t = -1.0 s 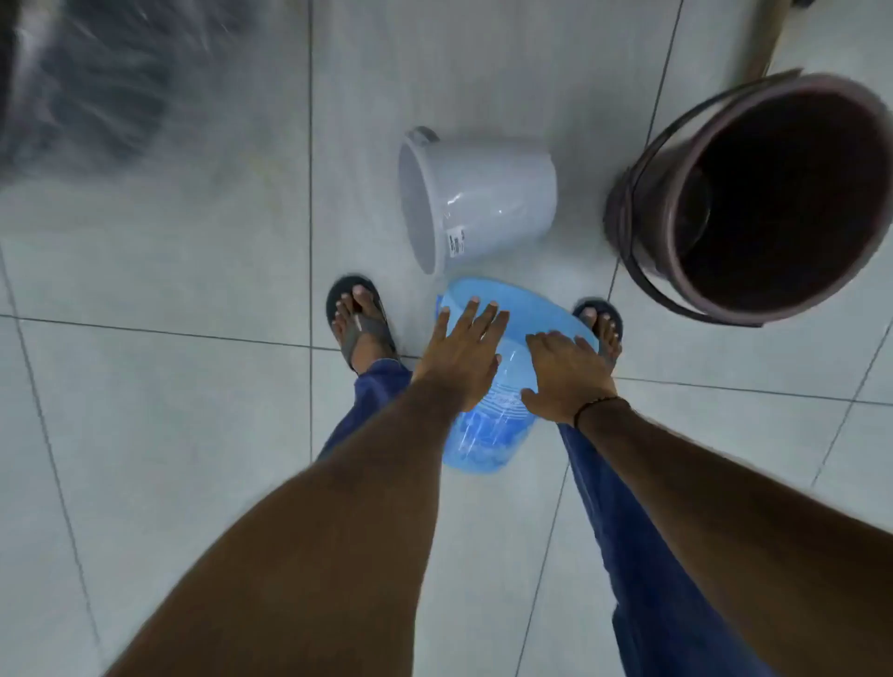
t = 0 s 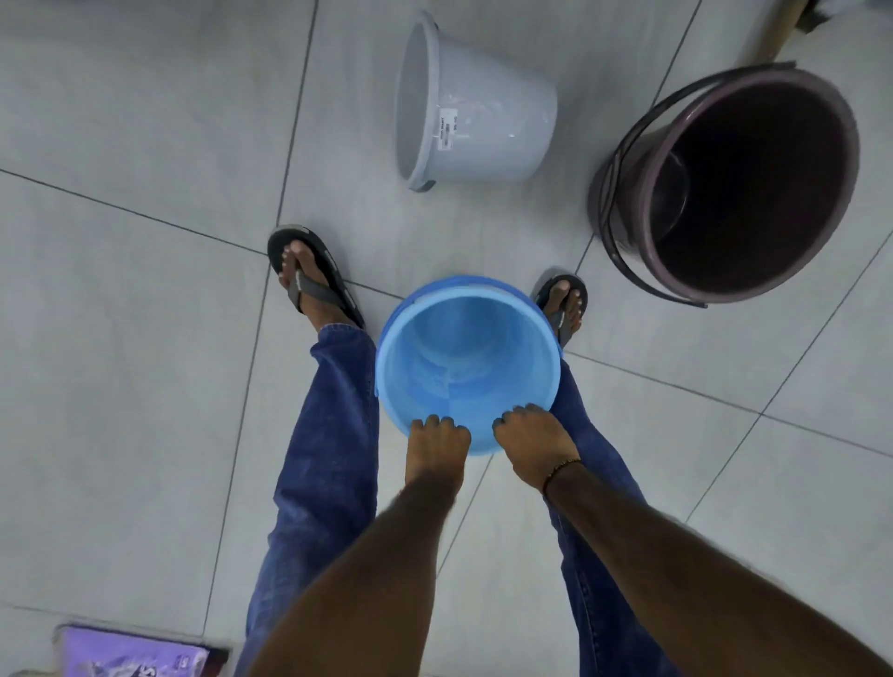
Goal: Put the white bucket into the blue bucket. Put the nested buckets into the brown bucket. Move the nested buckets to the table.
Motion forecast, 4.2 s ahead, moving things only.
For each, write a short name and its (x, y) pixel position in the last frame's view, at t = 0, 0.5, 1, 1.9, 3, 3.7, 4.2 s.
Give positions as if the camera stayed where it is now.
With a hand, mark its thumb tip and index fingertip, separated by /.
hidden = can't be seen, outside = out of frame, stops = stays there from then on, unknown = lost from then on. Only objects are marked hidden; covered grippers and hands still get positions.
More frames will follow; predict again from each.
blue bucket: (467, 363) (450, 345) (450, 345) (450, 345) (450, 345) (454, 404) (533, 393)
white bucket: (474, 106) (474, 106) (449, 80) (449, 127) (464, 405) (466, 392) (506, 370)
left hand: (446, 450)/(451, 434) (416, 241)/(405, 230) (426, 167)/(431, 154) (405, 209)/(416, 204) (401, 493)/(422, 472) (406, 388)/(382, 380) (409, 332)/(358, 313)
right hand: (519, 443)/(506, 433) (476, 226)/(454, 201) (469, 92)/(457, 99) (506, 187)/(497, 198) (542, 483)/(530, 480) (521, 375)/(551, 350) (593, 346)/(610, 328)

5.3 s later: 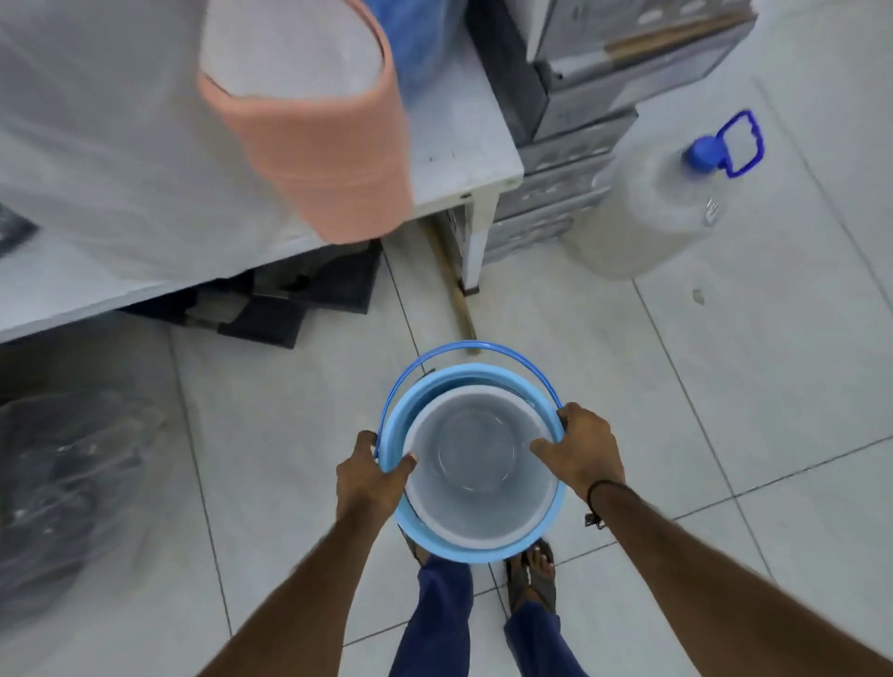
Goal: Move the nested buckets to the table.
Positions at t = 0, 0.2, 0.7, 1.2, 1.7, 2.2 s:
blue bucket: (472, 461) (469, 446) (466, 443) (387, 562) hidden hidden
white bucket: (479, 466) (472, 458) (469, 453) (411, 527) hidden hidden
brown bucket: (469, 440) (469, 440) (466, 445) (404, 551) hidden hidden
left hand: (415, 449)/(385, 443) (420, 445)/(391, 434) (427, 431)/(404, 395) (313, 519)/(251, 478) unknown
right hand: (531, 444)/(553, 432) (523, 443)/(545, 430) (519, 446)/(537, 440) (484, 481)/(517, 465) unknown

